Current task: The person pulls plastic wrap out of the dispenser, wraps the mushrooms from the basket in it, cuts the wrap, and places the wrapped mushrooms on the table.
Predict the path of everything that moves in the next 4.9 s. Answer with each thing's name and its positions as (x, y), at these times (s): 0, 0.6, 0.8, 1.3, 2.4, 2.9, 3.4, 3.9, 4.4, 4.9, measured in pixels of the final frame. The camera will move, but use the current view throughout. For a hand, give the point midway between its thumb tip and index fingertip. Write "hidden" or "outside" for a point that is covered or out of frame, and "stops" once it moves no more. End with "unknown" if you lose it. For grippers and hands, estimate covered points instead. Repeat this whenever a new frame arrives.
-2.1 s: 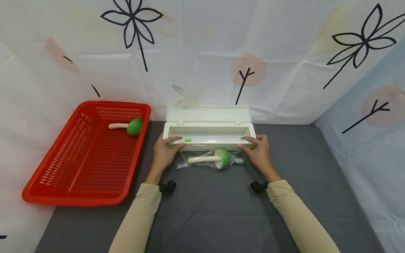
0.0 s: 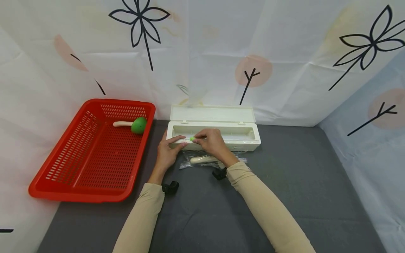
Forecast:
small green cutter slider: (192, 138) (211, 139) (213, 139) (216, 139) (236, 139) (237, 139) (237, 139) (237, 140) hidden hidden
right hand: (192, 140) (210, 141) (212, 141) (215, 140) (236, 141) (236, 140) (244, 135) (244, 137) (252, 136) (257, 135)

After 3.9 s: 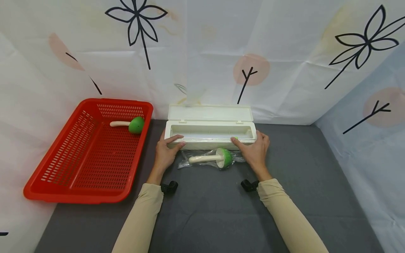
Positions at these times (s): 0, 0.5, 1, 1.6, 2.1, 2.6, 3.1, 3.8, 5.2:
green-capped mushroom in plastic wrap: (213, 158) (213, 158) (213, 158) (215, 158) (215, 157) (217, 152) (219, 152) (218, 149) (220, 153)
small green cutter slider: (235, 138) hidden hidden (255, 138) stops
right hand: (242, 135) (250, 134) (254, 134) (231, 154) (229, 156) (235, 153) (234, 153) (245, 146) (230, 144)

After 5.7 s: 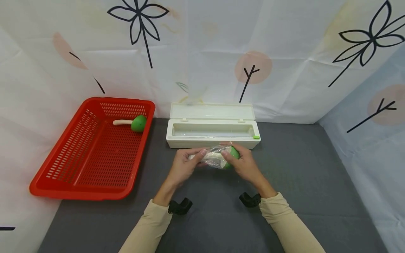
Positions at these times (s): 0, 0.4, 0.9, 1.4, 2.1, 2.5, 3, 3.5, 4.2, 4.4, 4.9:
green-capped mushroom in plastic wrap: (218, 157) (218, 158) (219, 159) (219, 159) (219, 157) (220, 156) (221, 155) (229, 156) (242, 153) (264, 149) (319, 145)
left hand: (207, 152) (210, 155) (214, 161) (214, 160) (211, 158) (208, 158) (205, 160) (165, 147) (138, 153) stops
right hand: (221, 148) (219, 150) (221, 149) (222, 146) (220, 154) (222, 150) (226, 154) (235, 156) (250, 155) (270, 152) (323, 148)

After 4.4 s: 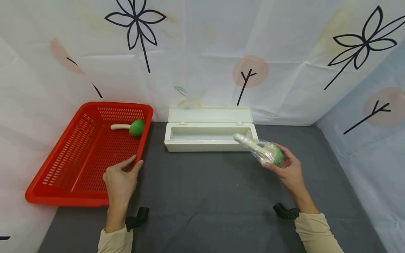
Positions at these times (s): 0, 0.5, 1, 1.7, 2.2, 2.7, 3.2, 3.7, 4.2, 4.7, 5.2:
green-capped mushroom in plastic wrap: (262, 151) (317, 147) (316, 147) (318, 147) (325, 150) stops
clear plastic wrap sheet: hidden hidden hidden hidden (212, 138) (212, 138) (213, 138) (212, 132) (212, 125) (213, 121) (214, 118)
left hand: (136, 158) (136, 158) (136, 158) (136, 158) (147, 146) (179, 135) (180, 141) (179, 128) (177, 117) (176, 109) (174, 100)
right hand: (268, 154) (320, 150) (320, 149) (324, 147) (286, 142) (244, 139) (243, 141) (243, 131) (246, 120) (250, 112) (253, 105)

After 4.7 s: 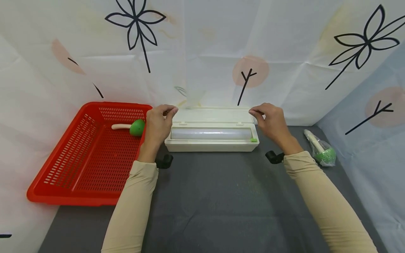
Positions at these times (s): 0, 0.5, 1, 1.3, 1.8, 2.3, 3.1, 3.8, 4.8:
clear plastic wrap sheet: (213, 121) (213, 118) (214, 114) (214, 112) (214, 110) (215, 108) (218, 119) (217, 158) (212, 170)
left hand: (176, 109) (174, 100) (173, 93) (172, 89) (169, 82) (167, 79) (166, 107) (167, 155) (180, 199)
right hand: (250, 112) (253, 105) (256, 97) (257, 93) (261, 86) (266, 80) (279, 107) (273, 160) (248, 198)

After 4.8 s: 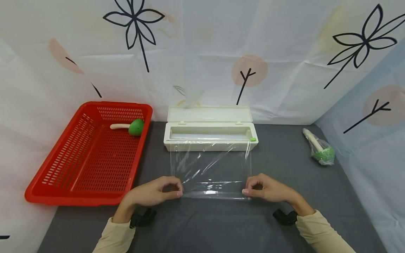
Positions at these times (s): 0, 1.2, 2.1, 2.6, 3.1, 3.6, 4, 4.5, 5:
green-capped mushroom with white stem: (130, 127) (130, 127) (130, 127) (130, 127) (130, 127) (133, 126) (133, 126) (127, 117) (135, 121)
clear plastic wrap sheet: (211, 170) (209, 182) (210, 180) hidden hidden hidden hidden hidden hidden
left hand: (180, 199) (184, 190) (181, 177) (159, 147) (129, 116) (136, 125) (135, 124) (127, 114) (136, 115)
right hand: (248, 197) (238, 189) (239, 181) unknown

